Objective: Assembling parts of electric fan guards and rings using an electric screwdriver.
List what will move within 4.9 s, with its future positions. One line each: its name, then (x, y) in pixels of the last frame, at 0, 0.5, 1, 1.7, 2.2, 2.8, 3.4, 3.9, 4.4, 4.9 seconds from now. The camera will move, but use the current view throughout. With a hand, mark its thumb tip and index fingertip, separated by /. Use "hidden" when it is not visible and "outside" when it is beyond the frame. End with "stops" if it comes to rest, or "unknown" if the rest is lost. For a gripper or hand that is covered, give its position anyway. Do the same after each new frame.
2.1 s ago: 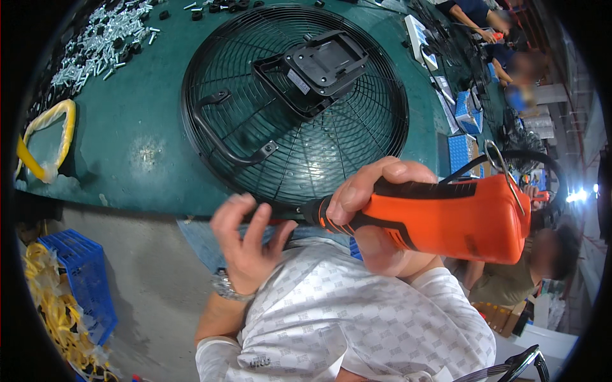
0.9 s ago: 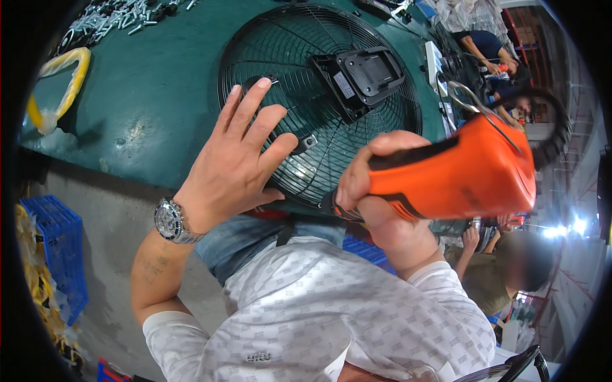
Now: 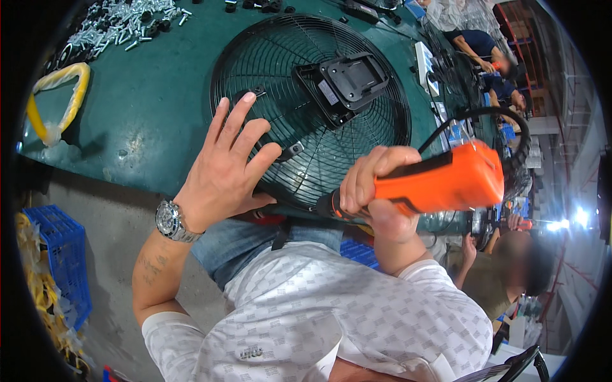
black round fan guard assembly: (311, 113) (311, 113) (316, 110) (292, 110) stops
orange electric screwdriver: (421, 185) (471, 212) (400, 197) (451, 229) (443, 267) (457, 252) (444, 224) (434, 213) (430, 220) (432, 228)
left hand: (261, 193)/(276, 153) (222, 137)/(235, 64) (247, 95)/(253, 93) (428, 126)/(435, 103) (451, 174)/(448, 170) (461, 166)/(460, 166) (388, 244)/(384, 236) (303, 236)/(310, 229) (314, 235)/(320, 232) (308, 231)/(314, 232)
right hand: (366, 209)/(377, 171) (469, 225)/(469, 186) (394, 195)/(390, 186) (451, 233)/(444, 213) (443, 273)/(437, 254) (452, 253)/(448, 241) (445, 224)/(443, 212) (446, 222)/(437, 183) (439, 231)/(432, 195) (437, 237)/(431, 201)

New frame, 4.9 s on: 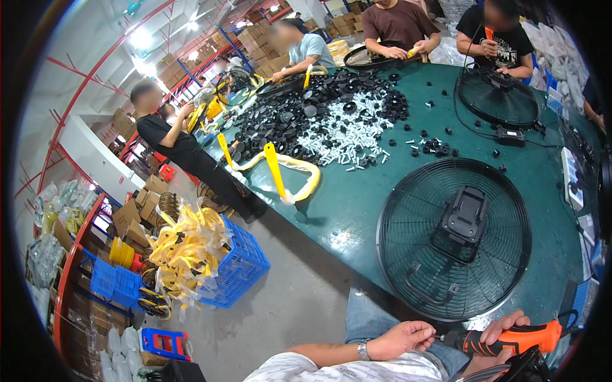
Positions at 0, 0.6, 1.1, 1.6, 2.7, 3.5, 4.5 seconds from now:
orange electric screwdriver: (507, 340) (505, 343) (503, 344) (494, 347) (425, 318) (443, 291) (440, 310)
small silver screw: (437, 336) (436, 338) (435, 339) (428, 329) (413, 307) hidden hidden
left hand: (429, 331)/(434, 335) (430, 333)/(434, 339) (429, 335)/(432, 342) (415, 342)/(420, 336) (411, 313)/(408, 306) (403, 302)/(424, 271) (402, 305)/(421, 277)
right hand: (505, 347)/(518, 316) (502, 352)/(517, 318) (502, 350)/(516, 319) (478, 357)/(501, 322) (398, 332)/(429, 290) (401, 295)/(418, 264) (410, 315)/(417, 294)

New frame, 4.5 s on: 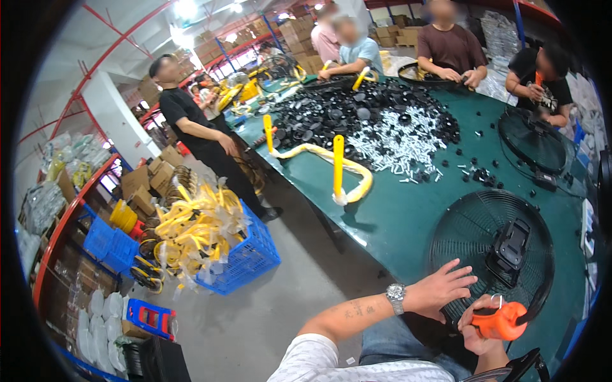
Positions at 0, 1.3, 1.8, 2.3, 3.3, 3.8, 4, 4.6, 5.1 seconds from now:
black round fan guard assembly: (491, 260) (491, 267) (493, 266) (510, 268) (485, 265) (491, 260) stops
orange electric screwdriver: (492, 323) hidden hidden hidden (543, 316) (551, 344) stops
left hand: (440, 320)/(468, 295) (446, 330)/(465, 301) (468, 338)/(490, 320) (479, 320)/(496, 294) (437, 227)/(424, 218) (456, 302)/(452, 257) (451, 296)/(440, 256) (436, 294)/(420, 267) (423, 266)/(422, 253)

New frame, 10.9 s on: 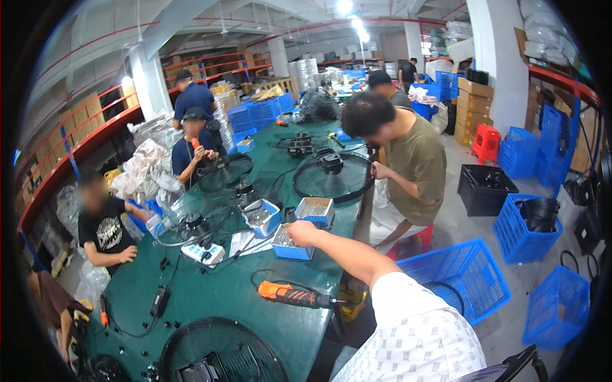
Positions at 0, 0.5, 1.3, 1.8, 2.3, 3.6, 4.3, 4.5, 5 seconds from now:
orange electric screwdriver: (295, 296) (295, 296) (295, 296) (289, 292) (278, 328) (271, 368) (268, 372) (274, 368) (264, 381)
right hand: (297, 238)/(296, 237) (301, 219)/(299, 219) (289, 282)/(288, 272) (291, 297)/(285, 283) (287, 321)/(257, 307) (291, 371)/(256, 349) (298, 381)/(261, 364) outside/(261, 370) outside/(252, 368)

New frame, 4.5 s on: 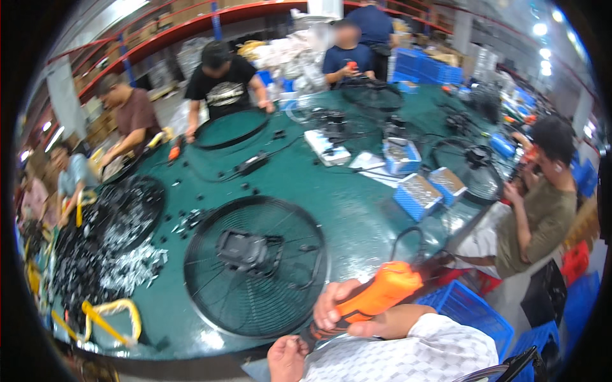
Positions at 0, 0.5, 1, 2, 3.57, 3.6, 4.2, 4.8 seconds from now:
black round fan guard assembly: (255, 266) (255, 266) (255, 266) (255, 266) (255, 266) (255, 266) (263, 271) (275, 283)
orange electric screwdriver: (365, 304) (361, 308) (335, 335) (283, 290) (365, 221) (364, 220) (371, 222) (371, 222)
small silver screw: (305, 339) (306, 345) (289, 339) hidden hidden hidden hidden hidden
left hand: (293, 340)/(298, 337) (300, 348)/(299, 344) (291, 343)/(283, 339) (275, 336)/(248, 317) (280, 338)/(249, 318) (279, 337)/(248, 318) (281, 346)/(242, 327) (267, 364)/(234, 337)
right hand: (353, 333)/(341, 296) (362, 334)/(340, 290) (318, 368)/(294, 328) (260, 329)/(233, 300) (358, 232)/(362, 211) (351, 236)/(354, 214) (310, 280)/(318, 273) (311, 239)/(292, 204)

